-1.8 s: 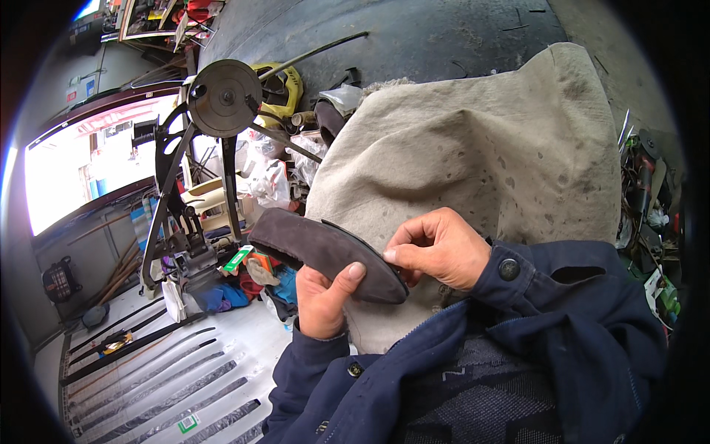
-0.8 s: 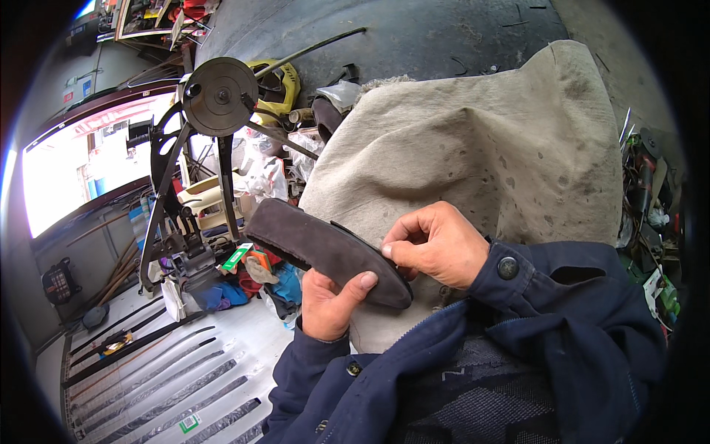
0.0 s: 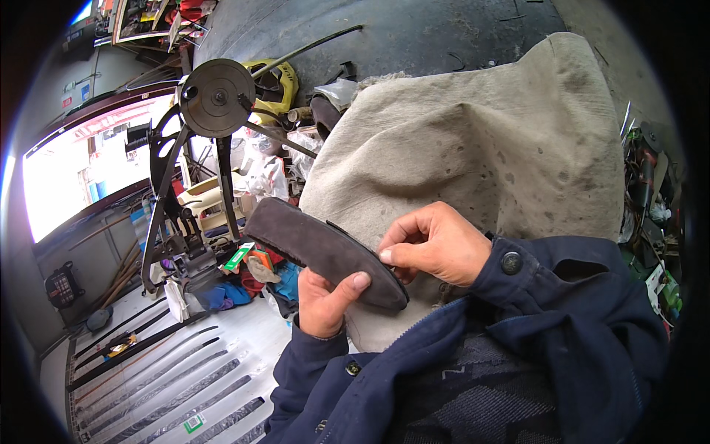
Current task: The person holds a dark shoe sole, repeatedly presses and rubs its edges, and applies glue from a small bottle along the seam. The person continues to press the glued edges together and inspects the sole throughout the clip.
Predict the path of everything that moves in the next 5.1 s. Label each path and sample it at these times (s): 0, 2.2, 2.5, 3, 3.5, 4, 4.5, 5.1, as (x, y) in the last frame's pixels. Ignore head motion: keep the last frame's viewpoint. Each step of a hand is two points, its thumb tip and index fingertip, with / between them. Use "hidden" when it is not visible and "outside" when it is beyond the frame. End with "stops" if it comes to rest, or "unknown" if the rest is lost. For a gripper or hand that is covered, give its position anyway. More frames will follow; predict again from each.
dark brown suede shoe with black sole: (325, 253) (327, 247) (328, 247) (324, 245) (373, 201) (375, 199) (381, 190) (385, 185)
left hand: (364, 278)/(362, 258) (352, 260)/(345, 239) (352, 260)/(347, 237) (349, 265)/(343, 245) (437, 268)/(420, 202) (446, 273)/(430, 204) (447, 269)/(443, 246) (445, 270)/(448, 241)
right hand: (385, 253)/(385, 260) (400, 258)/(387, 259) (401, 263)/(387, 262) (390, 257)/(380, 261) (422, 180)/(410, 198) (433, 173)/(408, 200) (451, 181)/(426, 193) (428, 204)/(418, 174)

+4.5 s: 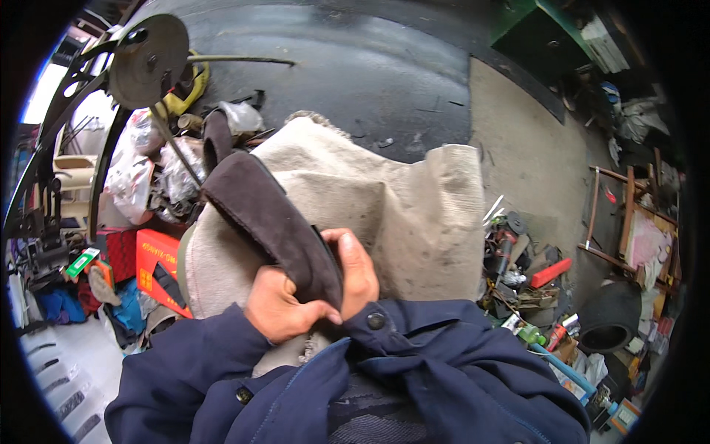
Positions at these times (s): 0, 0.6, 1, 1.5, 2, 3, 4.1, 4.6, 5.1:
dark brown suede shoe with black sole: (277, 230) (291, 227) (298, 231) (290, 224) (292, 223) (301, 218) (260, 232) (266, 233) (273, 233)
left hand: (336, 315)/(333, 294) (333, 316)/(338, 290) (333, 312)/(336, 279) (331, 305)/(337, 276) (332, 301)/(338, 273) (344, 305)/(341, 284) (299, 254)/(306, 252) (290, 248)/(300, 247) (292, 242)/(300, 242)
right hand: (351, 236)/(319, 243) (338, 253)/(324, 223) (343, 250)/(329, 214) (337, 243)/(326, 212) (335, 234)/(330, 208) (361, 218)/(336, 212) (323, 258)/(320, 256) (324, 255)/(316, 258) (345, 242)/(331, 236)

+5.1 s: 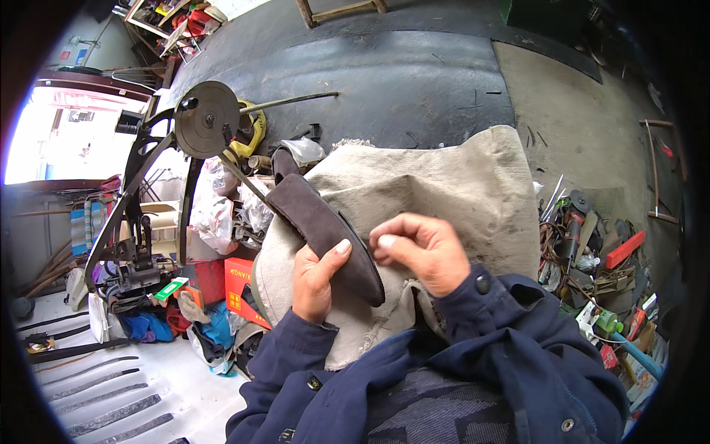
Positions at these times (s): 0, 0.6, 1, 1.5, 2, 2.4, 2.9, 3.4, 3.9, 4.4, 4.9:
dark brown suede shoe with black sole: (327, 236) (315, 226) (322, 216) (314, 208) (252, 310) (260, 309) (260, 308) (262, 306) (263, 307) (264, 306) (232, 293)
small white glue bottle: (538, 185) (538, 185) (534, 189) (559, 160) (277, 356) (290, 345) (309, 323) (317, 321) (319, 315) (327, 307) (496, 172)
left hand: (343, 242)/(352, 242) (323, 239)/(322, 224) (329, 240)/(326, 216) (340, 218)/(345, 217) (276, 306)/(284, 307) (283, 309)/(289, 310) (286, 309)/(292, 311) (289, 310)/(293, 309) (288, 309)/(293, 308) (285, 310)/(289, 305) (238, 315)/(234, 290)
right hand: (384, 235)/(374, 233) (532, 206)/(542, 203) (527, 201)/(539, 196) (560, 167)/(563, 164) (391, 296)/(373, 252) (354, 329)/(348, 301) (345, 332)/(340, 306) (339, 334)/(333, 304) (340, 328)/(335, 304) (338, 321)/(333, 296) (477, 200)/(484, 166)

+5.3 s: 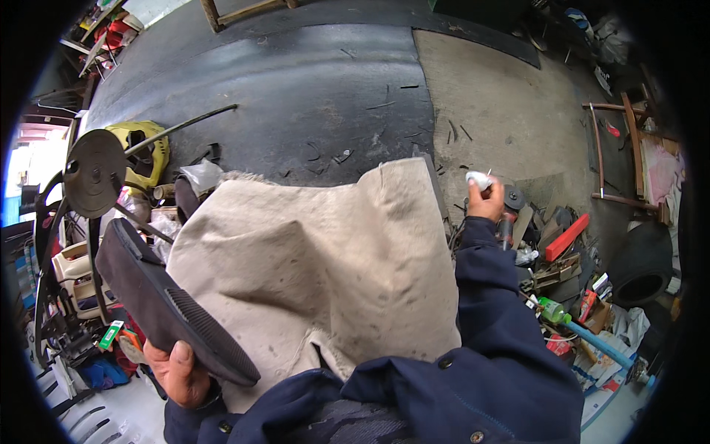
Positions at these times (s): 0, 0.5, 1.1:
dark brown suede shoe with black sole: (172, 305) (197, 269) (209, 333)
small white glue bottle: (478, 180) (462, 197) hidden
left hand: (176, 350)/(168, 310) (201, 316)/(200, 276) (243, 353)/(255, 346)
right hand: (470, 180)/(482, 175) (459, 199)/(469, 193) (319, 344)/(310, 331)

